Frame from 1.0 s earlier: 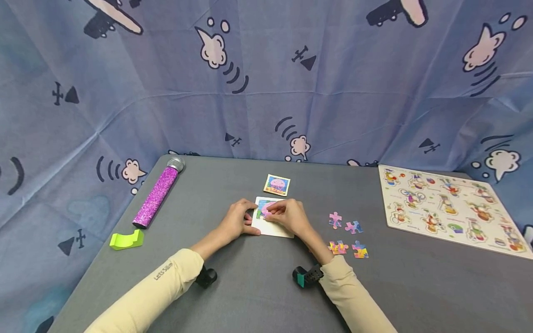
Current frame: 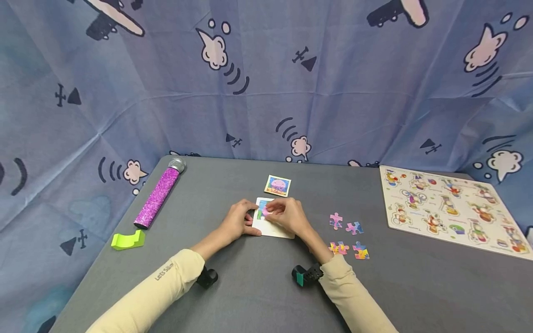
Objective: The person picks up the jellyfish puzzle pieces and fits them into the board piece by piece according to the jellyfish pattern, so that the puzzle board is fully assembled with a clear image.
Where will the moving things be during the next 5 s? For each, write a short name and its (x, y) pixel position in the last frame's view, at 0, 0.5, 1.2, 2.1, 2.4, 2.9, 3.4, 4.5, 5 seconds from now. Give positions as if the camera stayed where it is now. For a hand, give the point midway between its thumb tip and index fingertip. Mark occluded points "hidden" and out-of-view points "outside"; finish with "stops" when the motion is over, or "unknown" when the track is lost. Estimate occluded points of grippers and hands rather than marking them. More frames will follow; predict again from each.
pink and purple puzzle piece: (336, 220) (336, 220) (336, 220) (335, 220) (334, 216) (334, 215) (336, 214) (326, 213) (319, 212)
right hand: (274, 211) (297, 205) (342, 209) (347, 218) (347, 216) (347, 215) (349, 214) (340, 213) (332, 213)

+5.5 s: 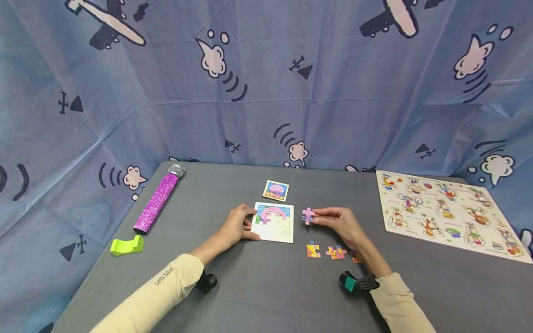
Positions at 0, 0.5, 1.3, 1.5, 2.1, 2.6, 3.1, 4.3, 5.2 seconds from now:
pink and purple puzzle piece: (308, 216) (298, 215) (279, 216) (274, 217) (271, 219) stops
right hand: (322, 216) (311, 215) (291, 218) (287, 218) (286, 220) (283, 220) (283, 220) (324, 211) (366, 219)

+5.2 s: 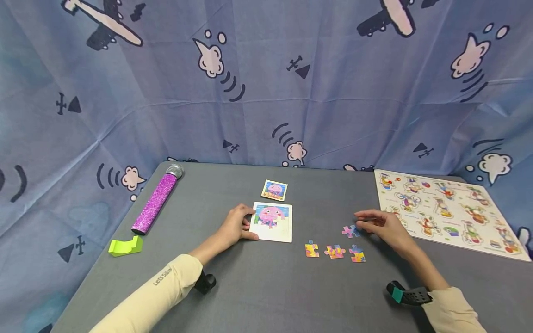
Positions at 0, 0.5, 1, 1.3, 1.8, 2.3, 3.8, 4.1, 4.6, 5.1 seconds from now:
pink and blue puzzle piece: (351, 231) (351, 231) (351, 229) (352, 227) (341, 226) (323, 222) (283, 219) stops
right hand: (364, 218) (365, 229) (366, 229) (367, 227) (357, 226) (338, 224) (298, 221) (296, 222) stops

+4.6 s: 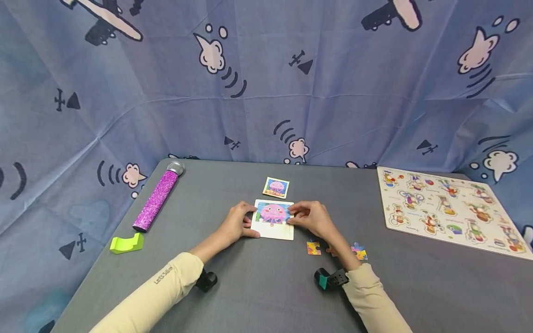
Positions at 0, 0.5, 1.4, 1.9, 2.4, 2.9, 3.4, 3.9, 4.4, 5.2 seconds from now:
yellow puzzle piece with blue tab: (313, 248) (313, 248) (313, 248) (314, 247) (312, 244) (308, 240) (307, 237) (307, 238) (306, 233) (289, 229)
right hand: (297, 216) (295, 217) (322, 233) (325, 245) (323, 243) (320, 240) (320, 237) (319, 241) (319, 236) (303, 229)

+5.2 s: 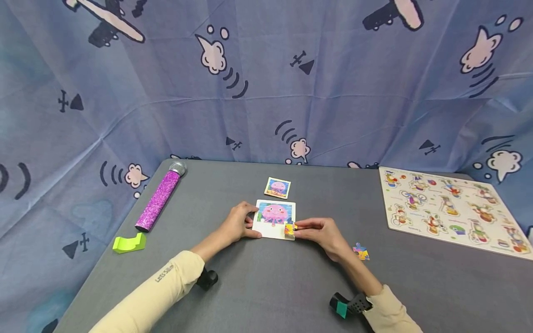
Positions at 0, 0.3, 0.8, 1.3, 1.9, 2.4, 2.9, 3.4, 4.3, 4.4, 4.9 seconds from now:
yellow puzzle piece with blue tab: (291, 229) (282, 227) (270, 225) (263, 225) stops
right hand: (304, 229) (295, 227) (282, 225) (275, 226) (274, 227) (274, 227) (274, 225) (280, 222) (343, 234) (347, 239) (346, 247)

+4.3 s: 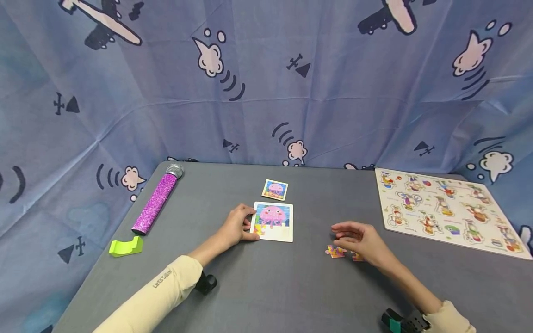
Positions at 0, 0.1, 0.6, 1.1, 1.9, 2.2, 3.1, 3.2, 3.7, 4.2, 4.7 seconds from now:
orange and pink puzzle piece: (336, 252) (336, 252) (333, 250) (316, 240) (288, 230) (277, 229) (271, 229) stops
right hand: (340, 235) (344, 240) (343, 247) (329, 239) (300, 228) (289, 228) (282, 229) (282, 229) (279, 228) (311, 222) (355, 234)

